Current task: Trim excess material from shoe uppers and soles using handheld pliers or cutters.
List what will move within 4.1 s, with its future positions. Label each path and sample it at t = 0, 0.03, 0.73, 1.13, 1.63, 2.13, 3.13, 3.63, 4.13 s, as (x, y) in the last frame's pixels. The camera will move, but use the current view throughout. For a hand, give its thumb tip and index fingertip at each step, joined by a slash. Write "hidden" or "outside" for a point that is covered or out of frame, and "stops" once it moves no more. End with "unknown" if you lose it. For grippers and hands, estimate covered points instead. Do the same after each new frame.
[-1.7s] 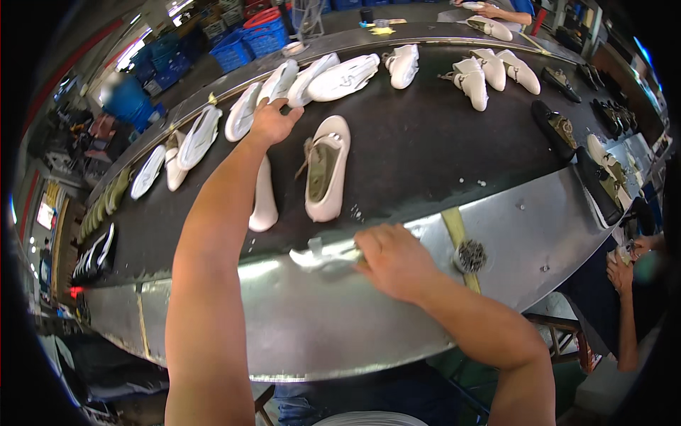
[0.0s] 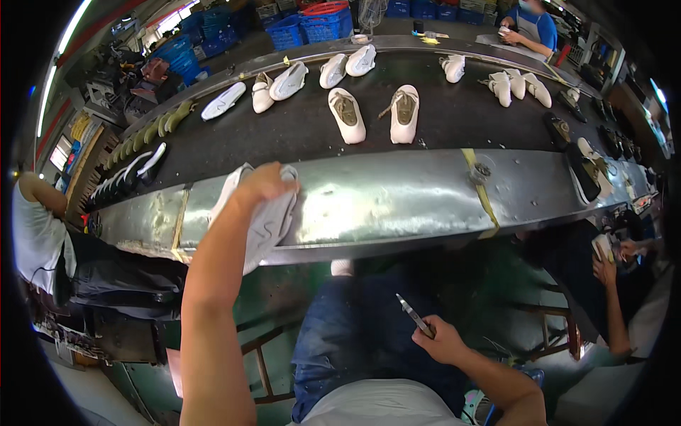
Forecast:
metal lasting pliers: (415, 316) (419, 322) (406, 313) (418, 329) (412, 340) (416, 338) (428, 326) (428, 318) (418, 358)
cream loafer with olive lining: (270, 218) (270, 218) (389, 349) (388, 348) (390, 343) (391, 343) (394, 345) (398, 337) (407, 337)
cream loafer with olive lining: (228, 195) (226, 196) (236, 219) stops
left hand: (297, 189)/(279, 174) (296, 180)/(279, 170) (388, 328)/(388, 294) (387, 319)/(389, 294) (389, 312)/(387, 291) (391, 315)/(391, 294) (397, 316)/(399, 294) (384, 342)/(390, 314) (391, 367)/(386, 327)
right hand: (415, 334)/(422, 321) (416, 344)/(422, 333) (401, 337)/(410, 312) (414, 352)/(418, 345) (409, 354)/(402, 351) (414, 354)/(407, 352) (421, 356)/(425, 356) (411, 346)/(426, 335) (432, 370)/(429, 353)

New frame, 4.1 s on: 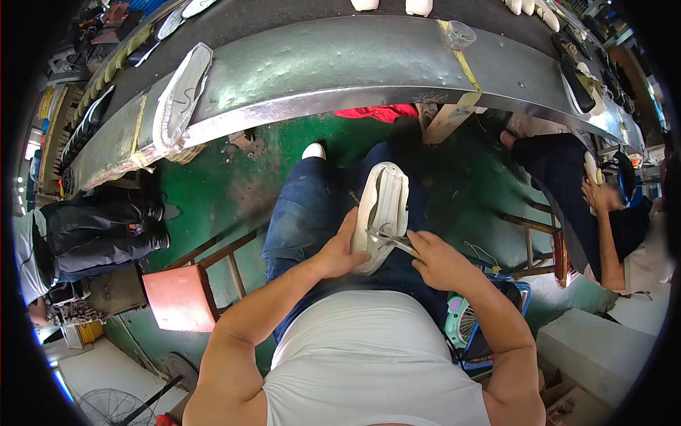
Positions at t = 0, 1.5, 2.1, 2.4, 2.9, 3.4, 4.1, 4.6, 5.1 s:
metal lasting pliers: (396, 242) (398, 206) (428, 223) (419, 225) (399, 225) (388, 226) (411, 218) (404, 235) (395, 259)
cream loafer with olive lining: (381, 216) (374, 213) (367, 192) (373, 223) (381, 221) (369, 217) (371, 222) (368, 223) (378, 224)
left hand: (367, 256)/(357, 207) (361, 242)/(348, 210) (377, 203)/(359, 151) (379, 224)/(370, 193) (363, 227)/(362, 223) (368, 208)/(366, 190) (380, 205)/(373, 195) (381, 212)/(378, 200) (378, 229)/(367, 204)
right hand: (413, 258)/(409, 236) (403, 227)/(413, 227) (418, 249)/(418, 240) (421, 245)/(420, 234) (414, 253)/(421, 248) (391, 250)/(394, 253) (421, 241)/(418, 244) (415, 261)/(424, 264) (410, 271)/(417, 267)

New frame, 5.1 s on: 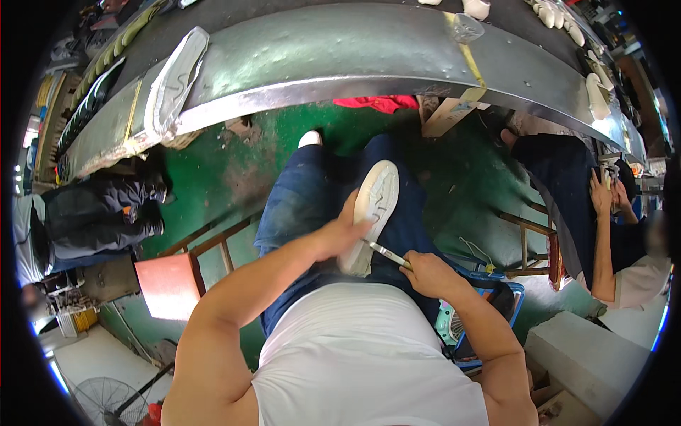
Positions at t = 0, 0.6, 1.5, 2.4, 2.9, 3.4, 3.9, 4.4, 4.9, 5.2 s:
metal lasting pliers: (387, 253) (393, 226) (408, 221) (408, 215) (374, 224) (367, 199) (366, 214) (424, 229) (410, 224) (379, 226)
cream loafer with olive lining: (370, 217) (360, 217) outside outside stops
cream loafer with olive lining: (176, 83) (176, 83) (176, 83) (337, 214) (348, 221) (344, 214) (342, 217) (339, 199) (353, 215) (356, 214)
left hand: (371, 222)/(360, 195) (359, 247)/(345, 199) outside (328, 194)/(312, 156) (337, 197)/(337, 161) (335, 183)/(338, 163) (338, 192)/(342, 168) (347, 243)/(317, 190) (358, 194)/(355, 159) (357, 213)/(357, 153)
right hand: (402, 266)/(409, 262) (399, 248)/(406, 251) (410, 236)/(403, 245) (404, 247)/(402, 240) (379, 250)/(369, 246) (367, 216)/(373, 207) (383, 243)/(390, 236) (414, 252)/(415, 236) (404, 252)/(402, 240) (387, 256)/(386, 231)

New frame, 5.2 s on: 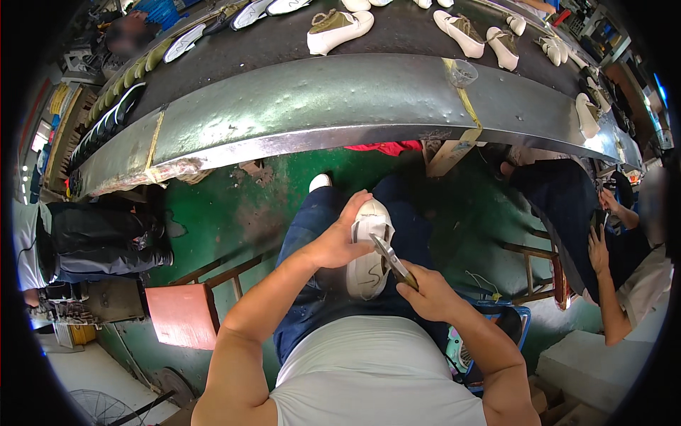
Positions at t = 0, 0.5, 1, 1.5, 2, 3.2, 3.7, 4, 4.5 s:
metal lasting pliers: (392, 260) (408, 246) (405, 242) (423, 245) (418, 225) (395, 270) (392, 274) (403, 249) (419, 218)
cream loafer with olive lining: (369, 250) (381, 249) (381, 251) (387, 253) (380, 249) (391, 249) (379, 246) (387, 246) (388, 243)
left hand: (370, 249)/(370, 195) (387, 246)/(377, 195) (386, 242)/(385, 197) (399, 240)/(402, 205) (365, 256)/(389, 215) (373, 288)/(364, 240) (355, 242)/(359, 240) (373, 252)/(374, 229) (385, 259)/(394, 233)
right hand: (399, 286)/(397, 265) (416, 276)/(417, 269) (408, 263)/(417, 262) (422, 273)/(420, 266) (392, 254)/(411, 244) (415, 291)/(416, 279) (398, 293)/(401, 280) (411, 269)/(415, 258) (416, 247)/(422, 248)

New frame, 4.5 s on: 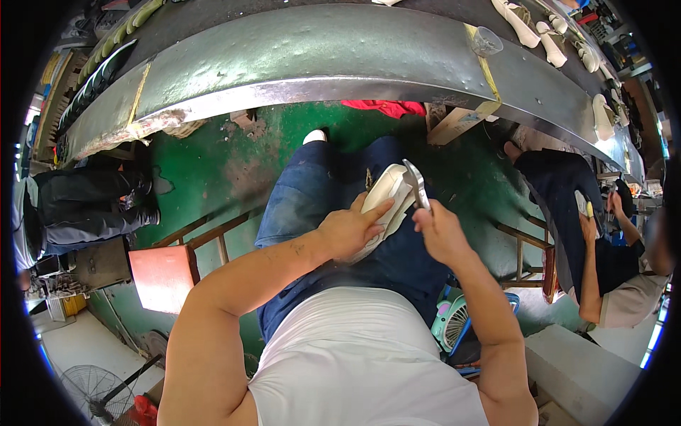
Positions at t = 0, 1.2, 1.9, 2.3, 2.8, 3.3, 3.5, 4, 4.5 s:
metal lasting pliers: (418, 187) (423, 229) (397, 228) (413, 221) (387, 221) (393, 237) (408, 233) (407, 198) (393, 243)
cream loafer with olive lining: (383, 211) (365, 217) (367, 220) (380, 225) (365, 224) (365, 224) (364, 227) (368, 227) (370, 226)
left hand: (378, 228)/(390, 201) (392, 174)/(382, 167) (360, 205)/(355, 204) (384, 216)/(370, 222) (359, 189)/(374, 193) (379, 196)/(378, 189) (386, 201)/(381, 194) (394, 212)/(380, 200) (395, 208)/(383, 199)
right hand: (413, 218)/(419, 220) (416, 253)/(414, 249) (404, 253)/(406, 249) (425, 247)/(424, 249) (391, 240)/(399, 240) (384, 245)/(383, 254) (409, 251)/(401, 257) (411, 217)/(419, 228) (410, 260)/(413, 240)

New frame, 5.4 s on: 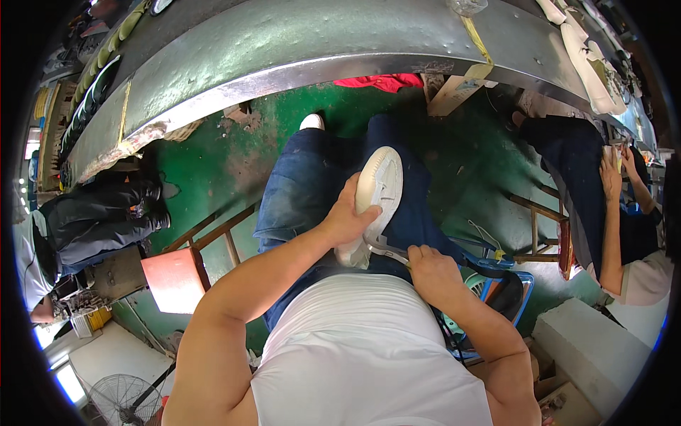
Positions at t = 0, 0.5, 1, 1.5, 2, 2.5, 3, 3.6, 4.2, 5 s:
metal lasting pliers: (389, 252) (406, 223) (417, 228) (419, 227) (408, 218) (409, 199) (406, 179) (401, 181) (398, 208) (411, 163)
cream loafer with olive lining: (370, 206) (375, 203) (339, 175) (333, 71) outside outside outside stops
black loafer with white underside: hidden hidden outside outside outside outside outside outside (193, 36) (186, 51)
black loafer with white underside: hidden hidden hidden outside outside outside outside outside (237, 34) (355, 211)
left hand: (378, 211)/(362, 174) (367, 239)/(347, 190) (304, 211)/(348, 166) (298, 62)/(357, 59) outside outside outside outside (216, 75)/(195, 35) (375, 193)/(371, 153)
right hand: (412, 266)/(416, 256) (412, 257)/(417, 257) (420, 237)/(411, 246) (416, 234)/(414, 243) (413, 227)/(409, 240) (415, 206)/(405, 223) (408, 171)/(398, 190) (408, 183)/(398, 206) (402, 219)/(392, 233) (381, 201)/(402, 182)

